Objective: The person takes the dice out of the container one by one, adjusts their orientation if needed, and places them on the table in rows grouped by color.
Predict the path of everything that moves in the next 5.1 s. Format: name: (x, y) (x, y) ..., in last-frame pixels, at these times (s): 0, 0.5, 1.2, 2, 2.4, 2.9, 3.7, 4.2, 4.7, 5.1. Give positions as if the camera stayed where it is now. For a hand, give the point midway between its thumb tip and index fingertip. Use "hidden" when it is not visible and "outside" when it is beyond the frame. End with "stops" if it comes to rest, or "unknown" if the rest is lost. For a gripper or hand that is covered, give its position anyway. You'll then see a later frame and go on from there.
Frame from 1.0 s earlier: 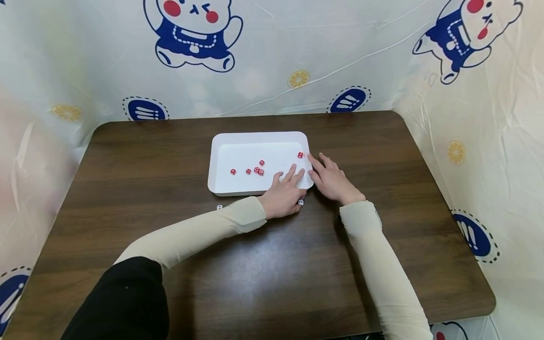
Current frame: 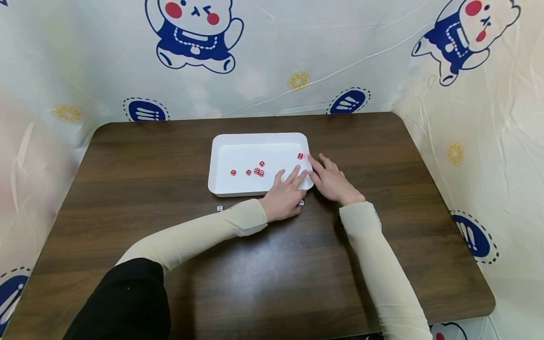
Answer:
left hand: (294, 202) (294, 201) (205, 155) (200, 173) (200, 175) (207, 174) stops

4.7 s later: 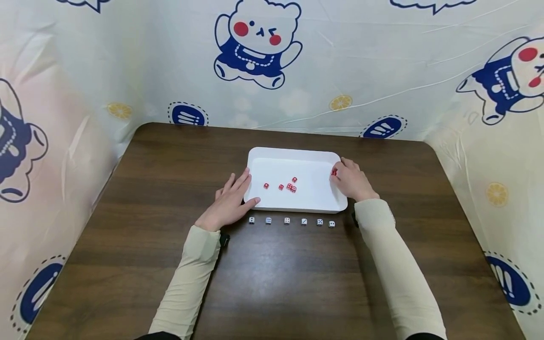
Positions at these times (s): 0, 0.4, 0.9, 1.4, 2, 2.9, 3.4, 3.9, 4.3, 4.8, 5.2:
red die: (334, 173) (335, 171) (332, 169) (318, 176) (290, 194) (259, 225) (253, 235) (252, 237) stops
right hand: (326, 174) (327, 173) (325, 172) (312, 179) (285, 197) (252, 229) (247, 238) (245, 240) stops

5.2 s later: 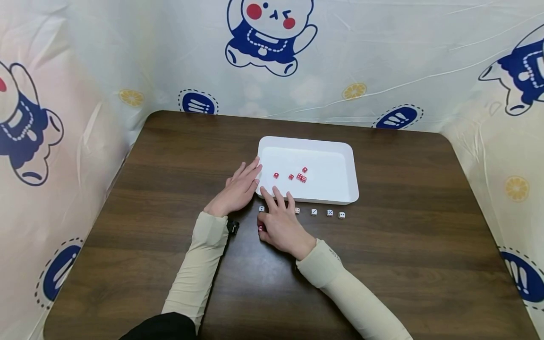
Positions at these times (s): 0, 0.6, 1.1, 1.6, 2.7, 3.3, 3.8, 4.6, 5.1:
right hand: (253, 231) (252, 227) (266, 197) (273, 178) stops

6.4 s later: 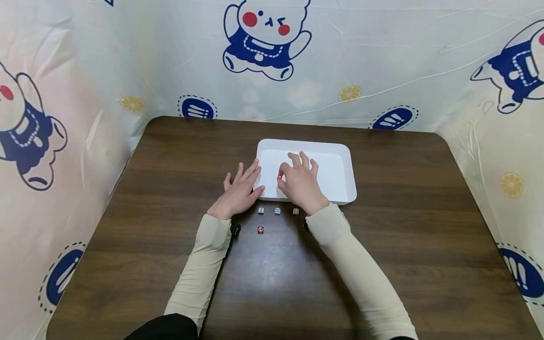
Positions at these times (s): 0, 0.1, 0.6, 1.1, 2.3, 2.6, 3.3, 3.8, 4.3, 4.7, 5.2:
red die: (280, 177) (280, 178) (279, 187) (280, 200) (278, 225) stops
right hand: (273, 179) (273, 180) (273, 189) (273, 204) (270, 227) (270, 230) (269, 231) (269, 229) (268, 224) (270, 215) (278, 197)

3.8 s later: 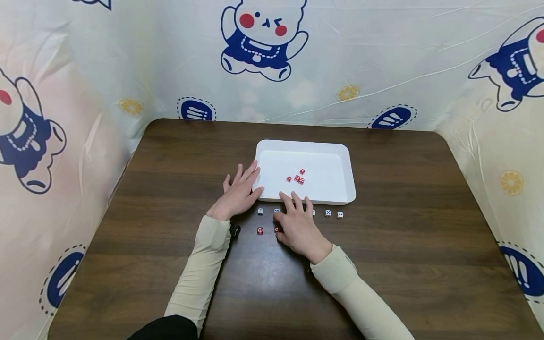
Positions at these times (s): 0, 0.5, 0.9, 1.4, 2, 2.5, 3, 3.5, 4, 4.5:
right hand: (269, 230) (267, 225) (269, 216) (277, 198) (285, 180) stops

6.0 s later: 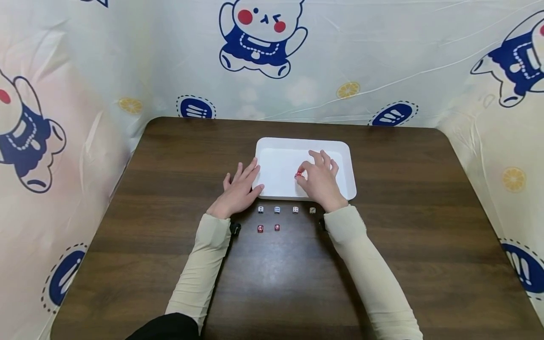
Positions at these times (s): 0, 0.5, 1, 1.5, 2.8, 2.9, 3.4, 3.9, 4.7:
red die: (298, 175) (300, 178) (302, 191) (300, 206) (296, 226) stops
right hand: (292, 176) (292, 181) (295, 194) (295, 210) (289, 230) (289, 231) (287, 231) (288, 231) (286, 224)

